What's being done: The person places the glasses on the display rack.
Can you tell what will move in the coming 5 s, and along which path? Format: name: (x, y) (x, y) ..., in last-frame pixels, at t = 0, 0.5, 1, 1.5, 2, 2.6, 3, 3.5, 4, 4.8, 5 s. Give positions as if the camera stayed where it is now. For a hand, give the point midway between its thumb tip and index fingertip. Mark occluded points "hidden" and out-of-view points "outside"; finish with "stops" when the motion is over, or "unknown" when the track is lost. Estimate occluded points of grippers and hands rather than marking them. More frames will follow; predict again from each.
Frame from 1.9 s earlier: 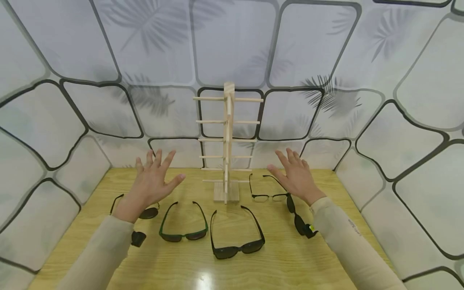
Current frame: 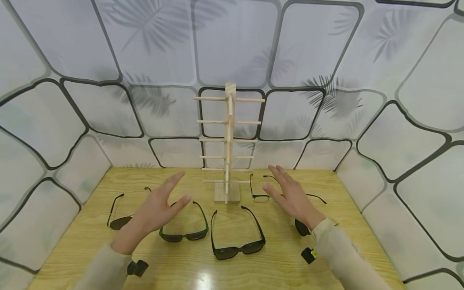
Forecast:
black thick-framed sunglasses: (239, 249) (239, 249) (239, 249) (239, 249) (239, 249) (239, 249) (240, 249) (240, 249) (236, 246) (231, 228) (230, 223)
left hand: (188, 183) (194, 197) (201, 211) (210, 225) (211, 230) (218, 238) (218, 239) (219, 239) (215, 232) (210, 213) (208, 208)
right hand: (267, 175) (263, 186) (260, 200) (260, 215) (257, 223) (256, 226) (257, 226) (257, 227) (255, 225) (252, 210) (251, 206)

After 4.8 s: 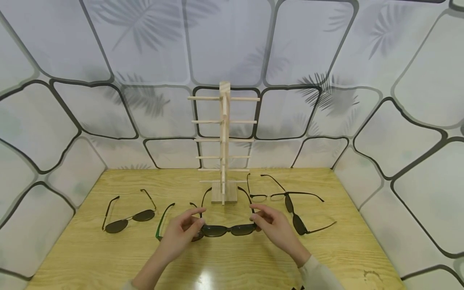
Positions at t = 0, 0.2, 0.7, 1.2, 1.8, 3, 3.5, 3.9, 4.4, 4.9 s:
black thick-framed sunglasses: (228, 230) (227, 224) (226, 213) (225, 207) (223, 201) stops
left hand: (206, 214) (205, 209) (204, 199) (203, 193) (201, 188) (203, 187) (203, 187) (203, 186) (203, 186) (198, 191)
right hand: (249, 211) (248, 207) (248, 198) (245, 191) stops

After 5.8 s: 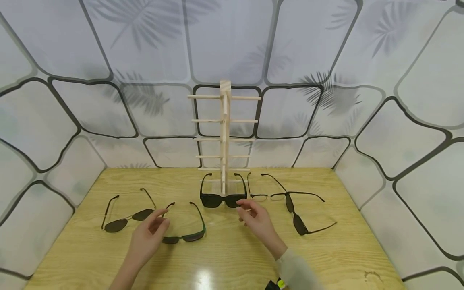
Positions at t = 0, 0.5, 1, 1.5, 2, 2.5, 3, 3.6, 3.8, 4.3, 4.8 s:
green-framed sunglasses: (181, 237) (181, 237) (181, 237) (180, 235) (180, 235) (181, 235) (178, 236) (180, 230) (183, 228) (196, 222) (209, 217)
left hand: (169, 213) (152, 219) (152, 224) (155, 226) (158, 229) (158, 229) (155, 227) (155, 217) (158, 215) (171, 209) (186, 203)
right hand: (236, 206) (216, 215) (201, 220) (198, 221) (198, 221) (198, 221) (198, 220) (202, 216) (206, 214) (220, 210) (233, 207)

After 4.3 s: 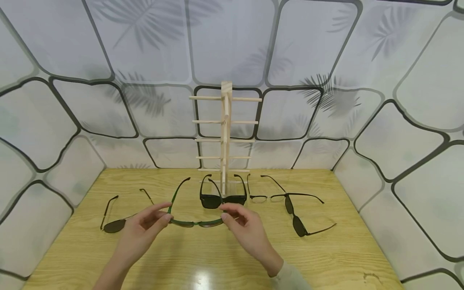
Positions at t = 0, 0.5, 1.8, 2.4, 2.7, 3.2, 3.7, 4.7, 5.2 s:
green-framed sunglasses: (196, 223) (209, 218) (222, 198) (223, 192) stops
left hand: (171, 209) (186, 203) (200, 186) (202, 182) (203, 181) (203, 181) (203, 180) (193, 187) (180, 197)
right hand: (221, 211) (234, 208) (244, 189) (244, 182) (244, 181) (243, 181) (243, 181) (245, 183) (227, 198)

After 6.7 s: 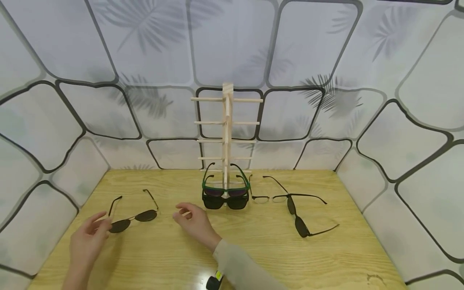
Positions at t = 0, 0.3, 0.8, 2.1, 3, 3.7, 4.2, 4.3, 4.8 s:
metal-framed aviator sunglasses: (133, 218) (133, 218) (133, 218) (138, 218) (141, 214) (148, 208) (152, 205) (154, 204) (168, 202)
left hand: (110, 214) (103, 217) (102, 220) (110, 226) (115, 218) (120, 214) (126, 210) (128, 208) (145, 201)
right hand: (174, 210) (169, 211) (158, 211) (155, 211) (163, 206) (171, 201) (180, 197) (182, 196) (199, 192)

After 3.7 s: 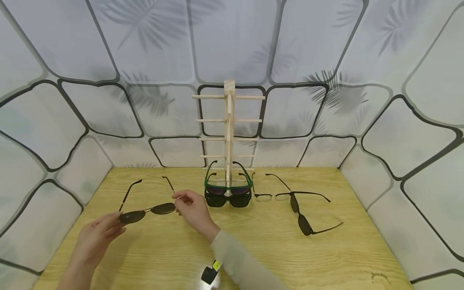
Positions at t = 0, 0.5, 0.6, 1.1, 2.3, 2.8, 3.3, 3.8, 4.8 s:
metal-framed aviator sunglasses: (148, 209) (154, 206) (157, 205) (172, 201) (201, 195) (211, 195) (218, 189) (224, 180) (228, 175)
left hand: (123, 212) (129, 208) (131, 207) (148, 200) (176, 187) (184, 187) (193, 180) (199, 175) (202, 172)
right hand: (174, 199) (182, 195) (184, 194) (201, 191) (230, 189) (240, 190) (248, 184) (253, 175) (253, 171)

